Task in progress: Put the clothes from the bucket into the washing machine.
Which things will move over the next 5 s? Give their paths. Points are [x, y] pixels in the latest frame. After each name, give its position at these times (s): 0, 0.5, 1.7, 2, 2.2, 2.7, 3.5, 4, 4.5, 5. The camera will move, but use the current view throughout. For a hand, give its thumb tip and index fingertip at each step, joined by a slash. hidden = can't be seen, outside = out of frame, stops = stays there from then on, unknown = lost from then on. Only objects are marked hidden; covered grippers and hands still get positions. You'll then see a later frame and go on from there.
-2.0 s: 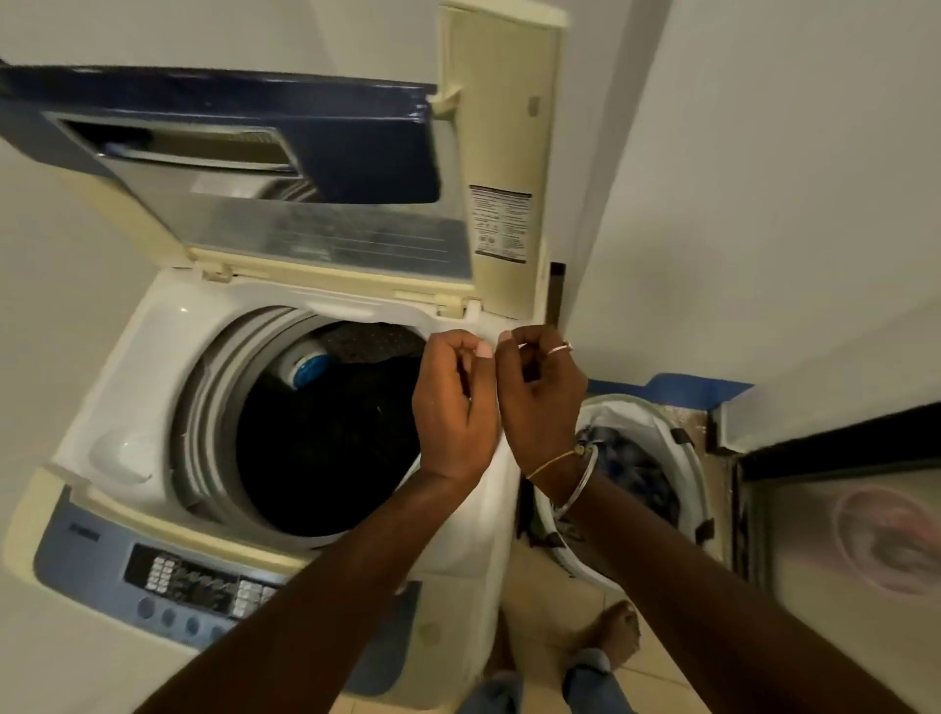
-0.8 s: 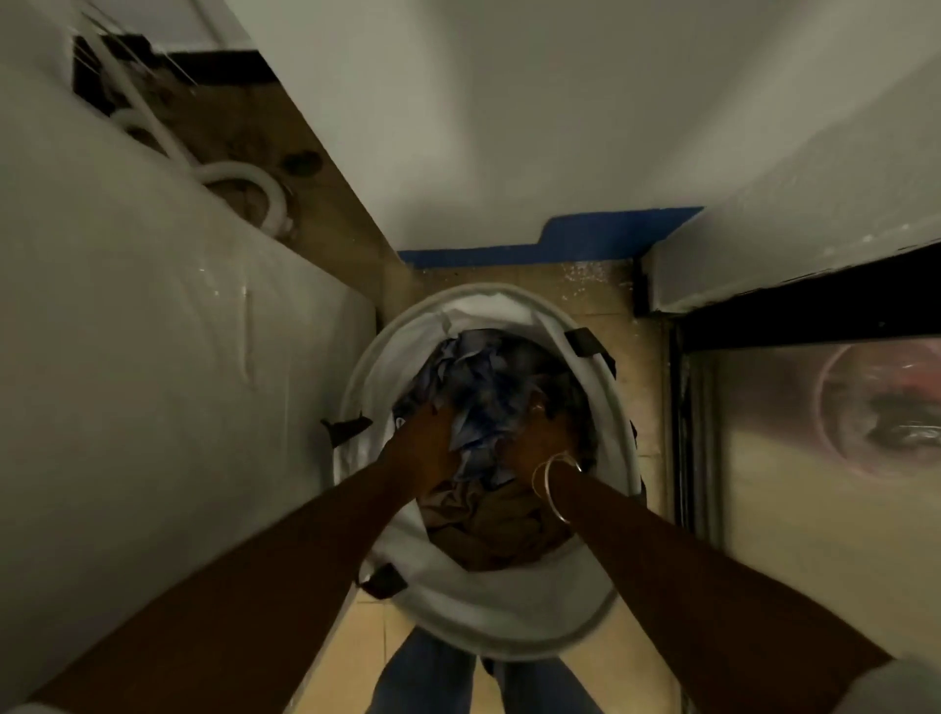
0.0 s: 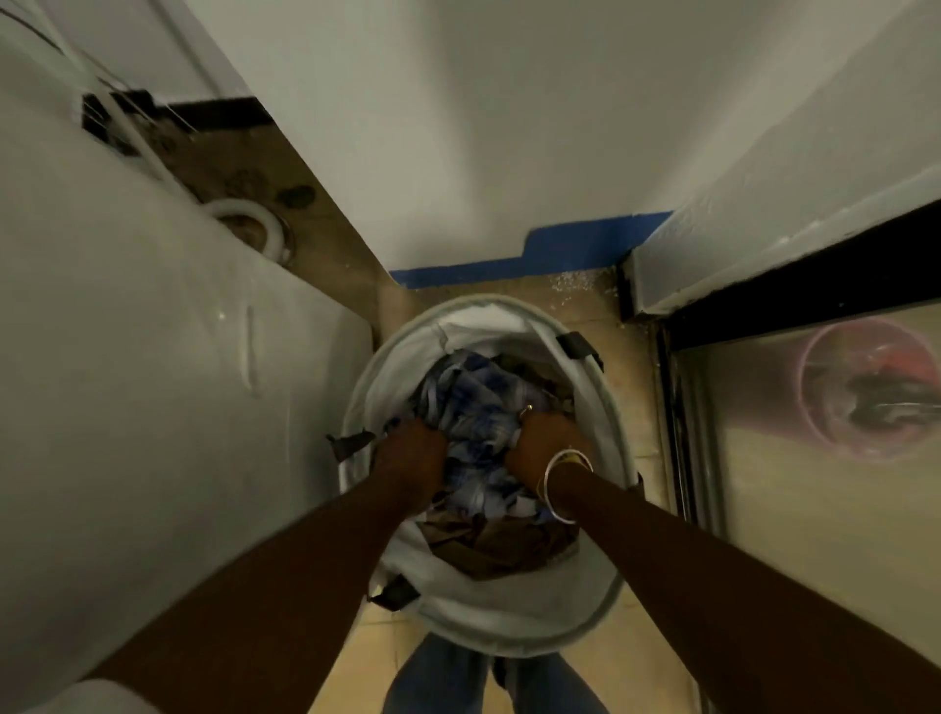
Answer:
blue checked cloth: [475, 430] [424, 383] outside outside stops
tan brown cloth: [497, 542] [497, 542] [497, 542] [497, 542] [497, 542] [497, 542] [498, 453] [501, 449] [501, 455] [484, 531]
left hand: [434, 456]/[431, 451] [223, 440]/[259, 456] unknown
right hand: [515, 440]/[521, 429] [409, 472]/[448, 434] outside unknown

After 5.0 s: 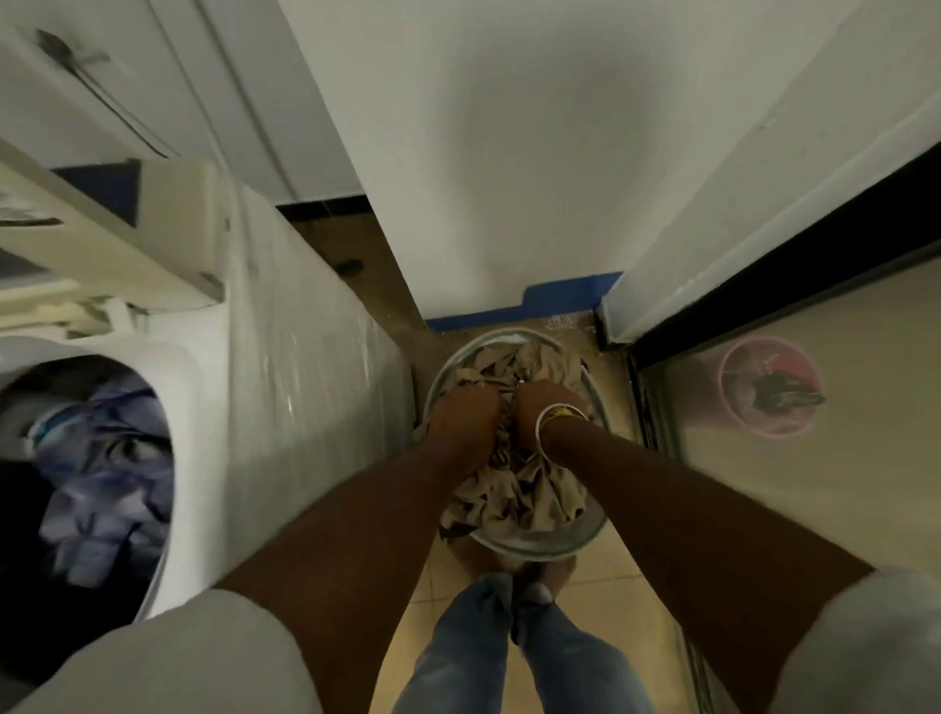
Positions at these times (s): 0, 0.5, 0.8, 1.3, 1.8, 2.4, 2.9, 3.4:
tan brown cloth: [512, 449] [504, 535] hidden hidden outside outside outside [42, 536]
left hand: [489, 413]/[487, 406] [451, 432]/[461, 402] outside unknown
right hand: [523, 417]/[524, 404] [516, 438]/[519, 405] outside/[295, 578] unknown

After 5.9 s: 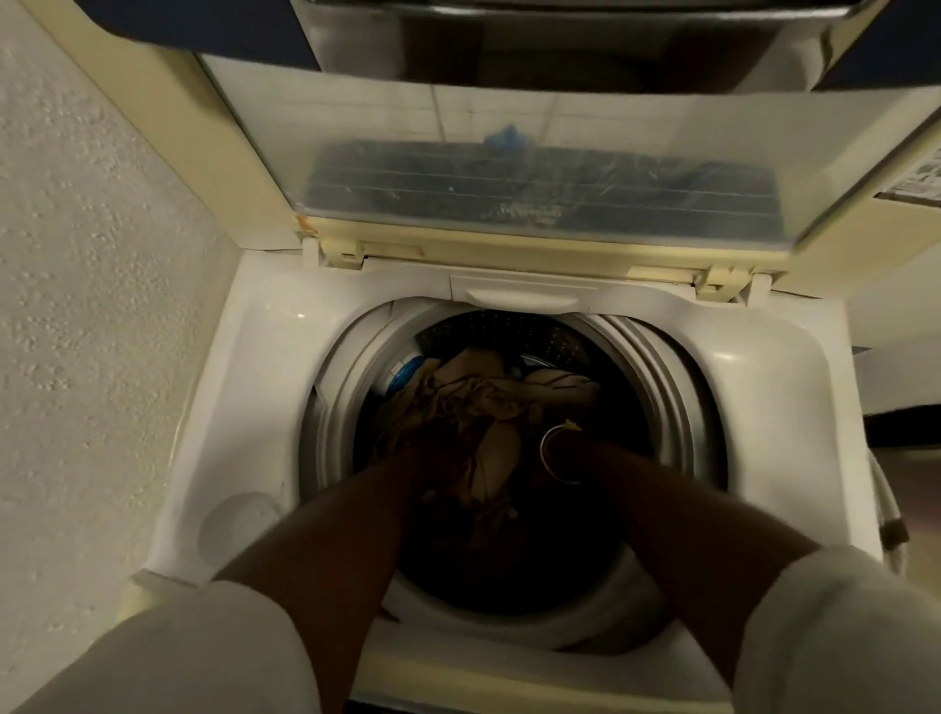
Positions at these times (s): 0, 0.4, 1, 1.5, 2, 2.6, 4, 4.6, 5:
cream patterned cloth: [800, 507] [800, 507] [800, 507] [800, 507] [800, 507] [800, 507] [707, 499] [718, 494] [766, 498]

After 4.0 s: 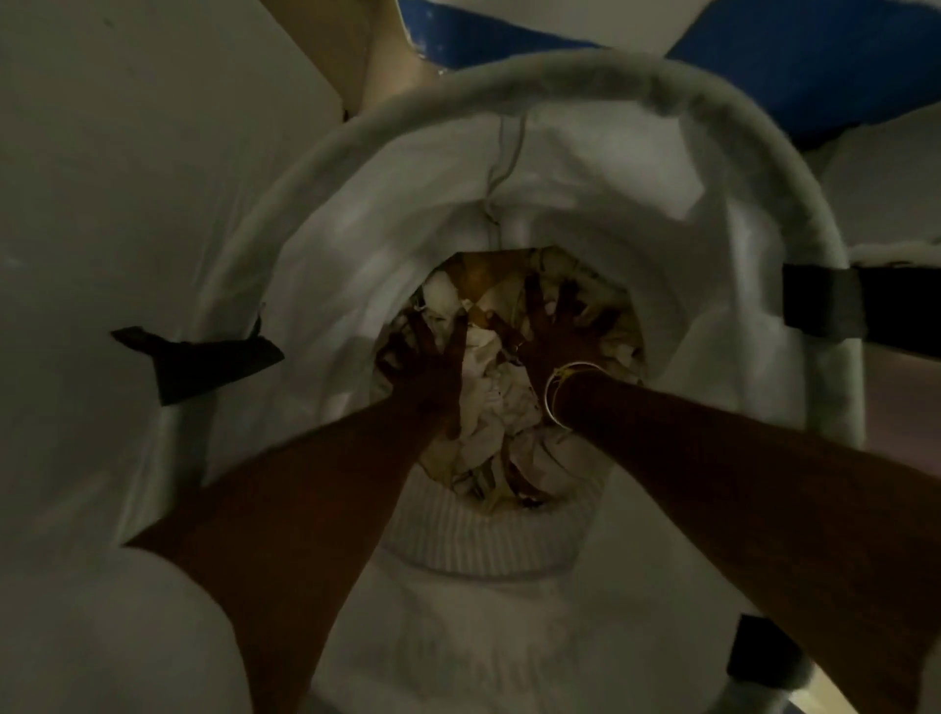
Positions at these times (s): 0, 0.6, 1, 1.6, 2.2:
cream patterned cloth: [500, 383] [489, 393] [476, 477] hidden hidden
left hand: [457, 408]/[455, 315] [440, 397]/[444, 360] [369, 501]/[401, 424] unknown
right hand: [515, 354]/[494, 301] [531, 361]/[544, 360] [546, 495]/[558, 411] unknown

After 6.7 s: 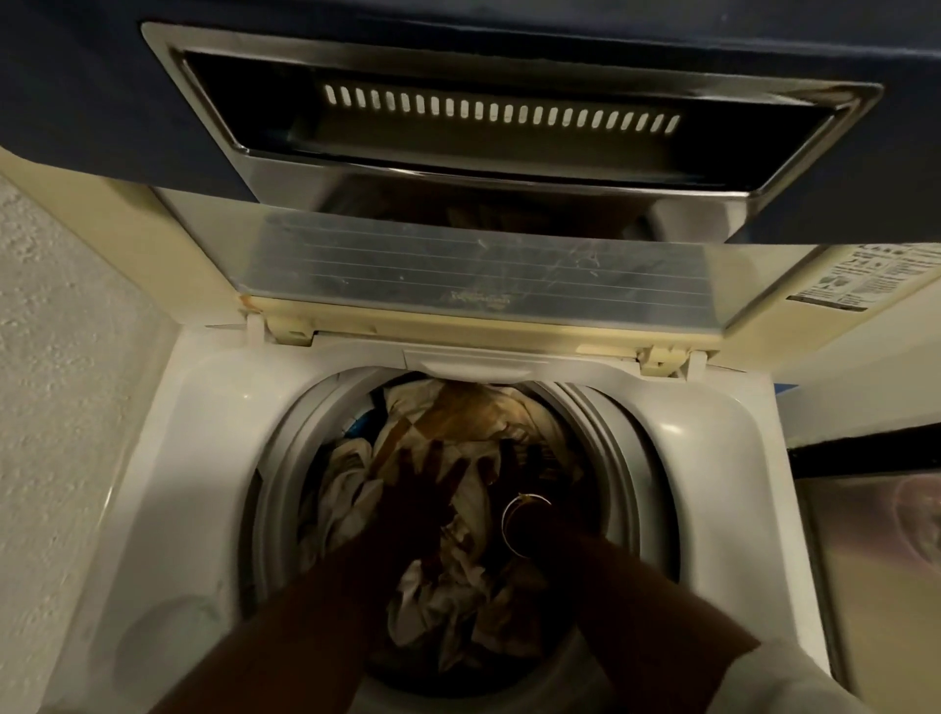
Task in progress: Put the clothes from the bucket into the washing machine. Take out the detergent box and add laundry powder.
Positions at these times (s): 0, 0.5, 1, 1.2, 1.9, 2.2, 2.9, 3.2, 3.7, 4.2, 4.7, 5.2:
cream patterned cloth: hidden hidden [451, 523] [454, 538] [484, 700] [433, 623] [423, 588] stops
white detergent drawer: [473, 368] [473, 368] [473, 368] [473, 368] [473, 368] [473, 368] [465, 373] [472, 366] [478, 392] [473, 411] [450, 450] [352, 494]

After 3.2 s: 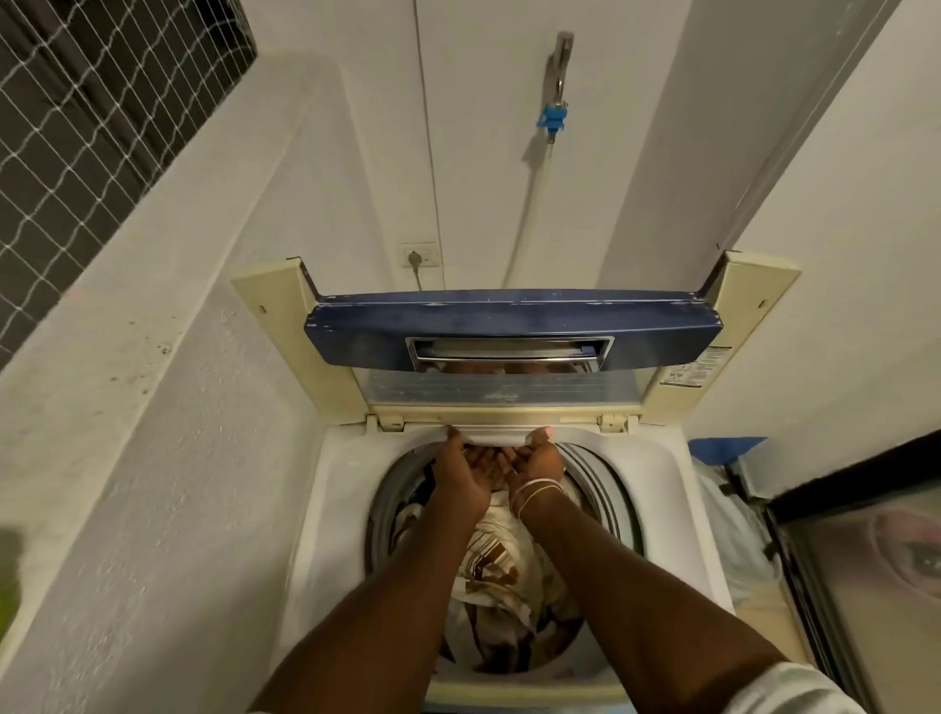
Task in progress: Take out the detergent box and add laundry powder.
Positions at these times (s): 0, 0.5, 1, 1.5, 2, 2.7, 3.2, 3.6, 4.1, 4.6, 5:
white detergent drawer: [497, 436] [502, 452] [501, 463] [490, 484] [457, 486] [70, 497] outside outside outside stops
left hand: [459, 422]/[480, 433] [466, 444]/[473, 453] [468, 443]/[468, 458] [450, 489]/[462, 483] [395, 517]/[412, 501] [52, 608]/outside [33, 515]/outside [51, 490]/outside outside unknown
right hand: [538, 428]/[514, 439] [542, 447]/[527, 456] [543, 448]/[525, 470] [537, 483]/[514, 490] [510, 488]/[500, 474] [188, 427]/[181, 399] [64, 375]/[58, 351] [54, 378]/[73, 347] [43, 414]/[40, 375] outside unknown

